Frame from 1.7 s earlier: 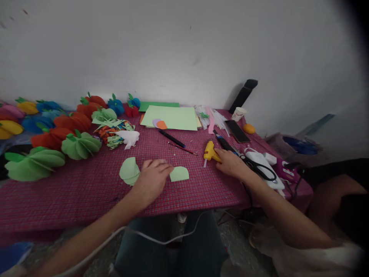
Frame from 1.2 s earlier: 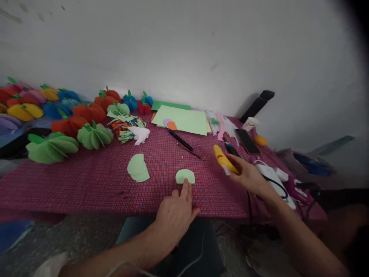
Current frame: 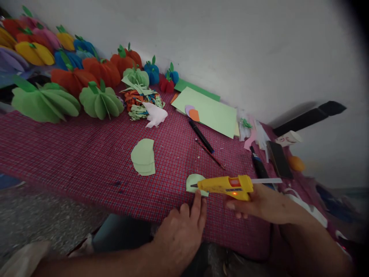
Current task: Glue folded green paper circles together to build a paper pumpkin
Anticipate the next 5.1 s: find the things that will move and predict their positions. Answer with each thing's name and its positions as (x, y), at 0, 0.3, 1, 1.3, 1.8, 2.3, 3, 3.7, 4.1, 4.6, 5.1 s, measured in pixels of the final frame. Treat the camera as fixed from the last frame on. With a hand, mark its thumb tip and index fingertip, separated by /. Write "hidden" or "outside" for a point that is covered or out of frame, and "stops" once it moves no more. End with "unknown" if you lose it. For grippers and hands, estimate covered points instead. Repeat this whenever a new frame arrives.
yellow hot glue gun: (229, 186) (226, 188) (224, 182) (224, 187) (225, 187) (226, 179) (225, 180) (225, 185) (227, 179) (233, 180) (238, 182)
right hand: (225, 206)/(223, 202) (224, 208)/(215, 198) (221, 201)/(213, 192) (222, 205)/(212, 196) (222, 207)/(212, 194) (222, 199)/(213, 186) (221, 198)/(213, 187) (221, 201)/(217, 198) (222, 194)/(213, 183) (229, 195)/(221, 188) (233, 198)/(225, 192)

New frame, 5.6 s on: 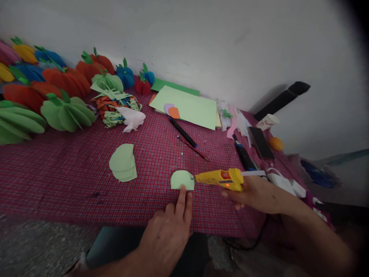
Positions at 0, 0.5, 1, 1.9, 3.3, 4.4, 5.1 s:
yellow hot glue gun: (223, 178) (227, 187) (228, 185) (225, 180) (224, 179) (219, 173) (207, 169)
left hand: (185, 225)/(190, 196) (186, 227)/(190, 196) (186, 227)/(190, 196) (186, 226)/(190, 196) (184, 223)/(190, 195) (184, 224)/(190, 196) (180, 219)/(189, 195)
right hand: (221, 193)/(218, 191) (226, 201)/(225, 202) (225, 199)/(227, 203) (224, 194)/(222, 195) (223, 194)/(221, 194) (217, 188)/(216, 187) (206, 183)/(200, 177)

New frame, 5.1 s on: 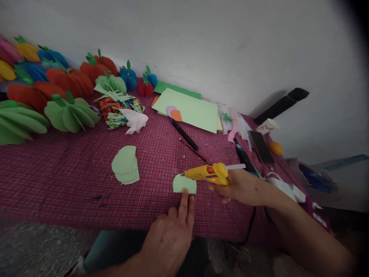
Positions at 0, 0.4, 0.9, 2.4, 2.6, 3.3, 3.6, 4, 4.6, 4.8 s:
yellow hot glue gun: (210, 173) (207, 173) (218, 173) (222, 178) (216, 175) (206, 176) (205, 184) (235, 166) (224, 160) (224, 161)
left hand: (182, 223)/(191, 199) (182, 223)/(191, 199) (181, 224)/(192, 199) (187, 231)/(192, 199) (186, 228)/(192, 199) (181, 224)/(191, 200) (181, 224)/(191, 199) (195, 238)/(192, 199) (128, 181)/(130, 163) (127, 180)/(130, 165)
right hand: (209, 187)/(202, 181) (206, 188)/(202, 184) (217, 188)/(212, 186) (222, 194)/(217, 191) (216, 190)/(211, 186) (206, 193)/(204, 193) (208, 204)/(212, 208) (226, 186)/(225, 183) (224, 171)/(228, 158) (226, 173)/(228, 158)

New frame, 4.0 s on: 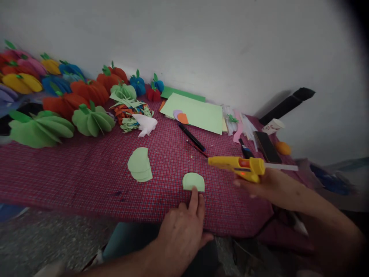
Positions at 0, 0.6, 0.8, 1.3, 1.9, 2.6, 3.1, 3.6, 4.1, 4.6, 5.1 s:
yellow hot glue gun: (241, 165) (230, 161) stops
folded light green paper circle: (138, 159) (138, 159) (138, 159) (137, 160) (136, 161) (135, 162) (155, 174) (197, 172) (200, 179) (197, 181) (197, 182)
left hand: (205, 233)/(200, 197) (143, 179)/(143, 163) (142, 178)/(143, 165) (137, 172)/(141, 171) (130, 167)/(136, 162) (133, 171)/(137, 161) (143, 174)/(154, 174) (191, 171)/(193, 157) (186, 170)/(183, 158) (189, 182)/(186, 160) (188, 184)/(187, 159)
right hand: (233, 183)/(232, 181) (231, 170)/(234, 158) (232, 173)/(234, 158) (184, 192)/(178, 184) (155, 169)/(148, 168) (151, 168)/(137, 167) (164, 163)/(162, 170) (198, 169)/(197, 173) (199, 174)/(199, 178) (197, 176)/(198, 180) (196, 177)/(197, 180)

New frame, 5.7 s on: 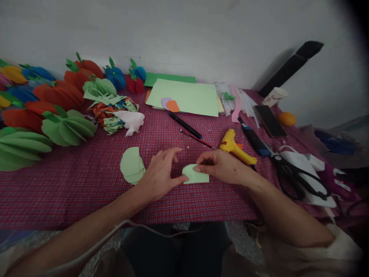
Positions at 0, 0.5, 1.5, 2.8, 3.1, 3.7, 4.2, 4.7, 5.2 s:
left hand: (186, 177)/(183, 152) (185, 177)/(183, 151) (184, 177)/(184, 152) (185, 176)/(188, 157) (185, 186)/(197, 182) (196, 225)/(196, 181) (198, 203)/(199, 175) (195, 222)/(199, 178) (191, 225)/(198, 187)
right hand: (194, 168)/(196, 171) (194, 169)/(195, 172) (198, 170)/(196, 166) (204, 175)/(199, 158) (206, 176)/(201, 176) (209, 191)/(197, 184) (214, 186)/(195, 178) (215, 189)/(196, 179) (215, 191)/(197, 186)

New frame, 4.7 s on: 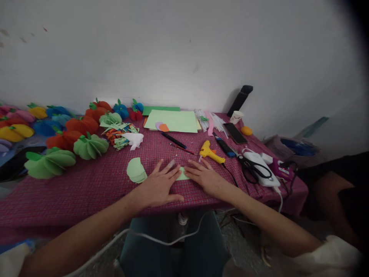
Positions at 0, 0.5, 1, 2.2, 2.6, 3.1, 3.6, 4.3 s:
left hand: (183, 200)/(185, 173) (179, 201)/(184, 179) (179, 196)/(184, 174) (180, 205)/(185, 177) (190, 205)/(190, 176) (181, 165)/(179, 150) (178, 172)/(183, 162) (175, 194)/(180, 174)
right hand: (197, 180)/(184, 175) (197, 181)/(184, 180) (194, 181)/(182, 179) (198, 182)/(187, 178) (216, 165)/(204, 157) (186, 163)/(187, 149) (189, 167)/(184, 159) (194, 180)/(183, 176)

